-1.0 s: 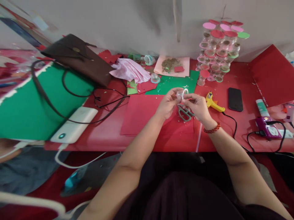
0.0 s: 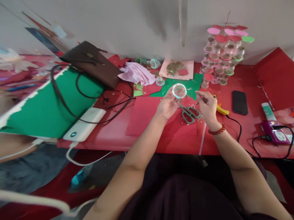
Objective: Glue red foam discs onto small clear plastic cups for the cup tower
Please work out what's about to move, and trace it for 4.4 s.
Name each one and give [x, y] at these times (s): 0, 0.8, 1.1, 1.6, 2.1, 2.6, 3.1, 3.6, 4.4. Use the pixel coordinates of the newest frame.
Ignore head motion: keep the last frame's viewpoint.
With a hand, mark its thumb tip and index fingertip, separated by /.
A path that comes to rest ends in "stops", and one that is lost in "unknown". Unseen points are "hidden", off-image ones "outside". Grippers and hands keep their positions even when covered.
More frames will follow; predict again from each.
small clear plastic cup: [179, 92] [189, 100] [189, 101] [183, 94] [178, 91] [180, 93] [182, 96] stops
yellow hot glue gun: [220, 108] [220, 108] [220, 108] [214, 105] [218, 100] [200, 94] [199, 97] [200, 97] [201, 96]
left hand: [177, 94]/[174, 81] [189, 102]/[188, 95] [190, 102]/[190, 96] [180, 91]/[182, 87] [175, 90]/[176, 86] [176, 91]/[178, 89] [179, 94]/[179, 90] stops
right hand: [197, 96]/[194, 93] [189, 99]/[190, 98] [192, 99]/[189, 100] [220, 110]/[224, 105] [220, 104]/[222, 99] [195, 100]/[196, 101] [192, 103]/[193, 104] [192, 102]/[194, 104] [193, 101]/[197, 102]

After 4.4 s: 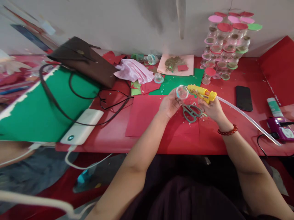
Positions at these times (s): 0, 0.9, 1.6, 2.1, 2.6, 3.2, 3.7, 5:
small clear plastic cup: [182, 93] [175, 91] [174, 89] [173, 89] [175, 89] [178, 90] [180, 92] [182, 93]
yellow hot glue gun: [204, 94] [201, 95] [199, 96] [198, 96] [197, 99] [196, 99] [197, 98] [199, 97]
left hand: [177, 91]/[180, 87] [168, 81]/[176, 83] [166, 81]/[174, 82] [166, 81]/[174, 83] [168, 82]/[174, 83] [173, 83]/[178, 86] [176, 84]/[181, 88] [177, 85]/[181, 89]
right hand: [195, 99]/[199, 100] [196, 99]/[197, 101] [195, 101]/[193, 99] [193, 102]/[191, 98] [192, 104]/[190, 101] [192, 105]/[189, 102] [193, 105]/[191, 103] [194, 104]/[194, 102]

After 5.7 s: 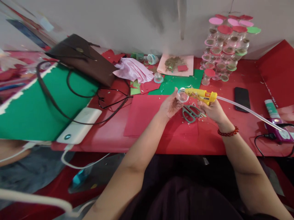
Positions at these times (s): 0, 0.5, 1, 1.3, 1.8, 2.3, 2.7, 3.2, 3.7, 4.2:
small clear plastic cup: [182, 95] [182, 96] [182, 95] [182, 95] [179, 93] [180, 94] [182, 95] [182, 95] [177, 88] [174, 86]
left hand: [178, 87]/[181, 91] [177, 87]/[181, 90] [178, 88]/[181, 92] [178, 87]/[182, 91] [175, 84]/[181, 88] [175, 85]/[181, 89] [178, 87]/[182, 91] [178, 87]/[181, 90] [173, 86]/[173, 82] [171, 87]/[167, 78]

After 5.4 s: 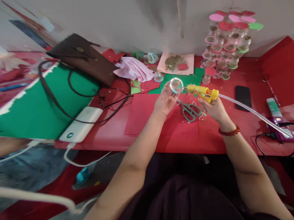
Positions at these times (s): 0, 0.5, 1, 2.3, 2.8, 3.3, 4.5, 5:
small clear plastic cup: [176, 86] [179, 88] [183, 91] [176, 88] [177, 89] [178, 89] [197, 85] [193, 85]
yellow hot glue gun: [204, 92] [206, 91] [207, 91] [212, 91] [214, 95] [217, 100] stops
left hand: [173, 87]/[171, 78] [175, 89]/[176, 82] [180, 91]/[179, 87] [173, 87]/[174, 81] [173, 86]/[176, 82] [176, 87]/[177, 83] unknown
right hand: [195, 98]/[194, 96] [197, 97]/[198, 96] [197, 95]/[196, 93] [204, 97]/[207, 96] unknown

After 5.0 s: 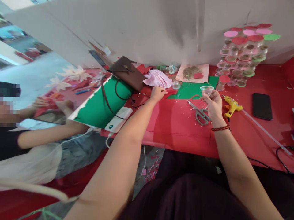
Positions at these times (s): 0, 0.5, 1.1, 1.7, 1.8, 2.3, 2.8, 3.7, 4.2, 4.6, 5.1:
small clear plastic cup: [207, 92] [202, 92] [200, 95] [193, 98] [193, 98] [197, 96] [193, 98] stops
small red foam square: [170, 92] [169, 89] [198, 96] [190, 97] [190, 97] [196, 94] [188, 97] [190, 96] [193, 95] stops
left hand: [167, 92]/[166, 94] [161, 86]/[159, 87] [198, 98]/[194, 101] [189, 84]/[200, 85] [190, 84]/[200, 86] [180, 88]/[180, 89] [185, 92]/[183, 96] [186, 91]/[187, 96] [187, 91]/[187, 97] [191, 97]/[188, 94] [193, 99]/[190, 98]
right hand: [203, 93]/[206, 92] [200, 94]/[201, 93] [195, 98]/[197, 92] [189, 103]/[191, 95] [188, 104]/[191, 95] [193, 99]/[196, 91] [190, 102]/[192, 95] [190, 103]/[190, 95] [191, 102]/[192, 94] [195, 100]/[198, 90] [191, 100]/[194, 96]

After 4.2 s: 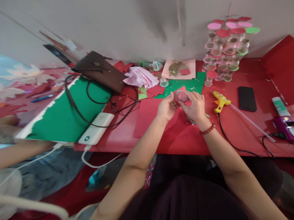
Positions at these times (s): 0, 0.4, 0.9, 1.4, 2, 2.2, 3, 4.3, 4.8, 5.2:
left hand: [174, 89]/[176, 95] [180, 95]/[176, 92] [182, 97]/[179, 96] [184, 97]/[182, 96] [179, 95]/[177, 93] [180, 95]/[178, 94] [180, 96]/[178, 95] [183, 99]/[181, 93] [182, 95]/[180, 96] [182, 99]/[181, 98]
right hand: [180, 100]/[180, 92] [184, 98]/[186, 88] [180, 99]/[183, 94] [180, 99]/[184, 98] [189, 91]/[192, 97] [193, 89]/[193, 98] [188, 92]/[189, 99] [186, 97]/[185, 98] [190, 96]/[189, 96] [191, 94]/[191, 95]

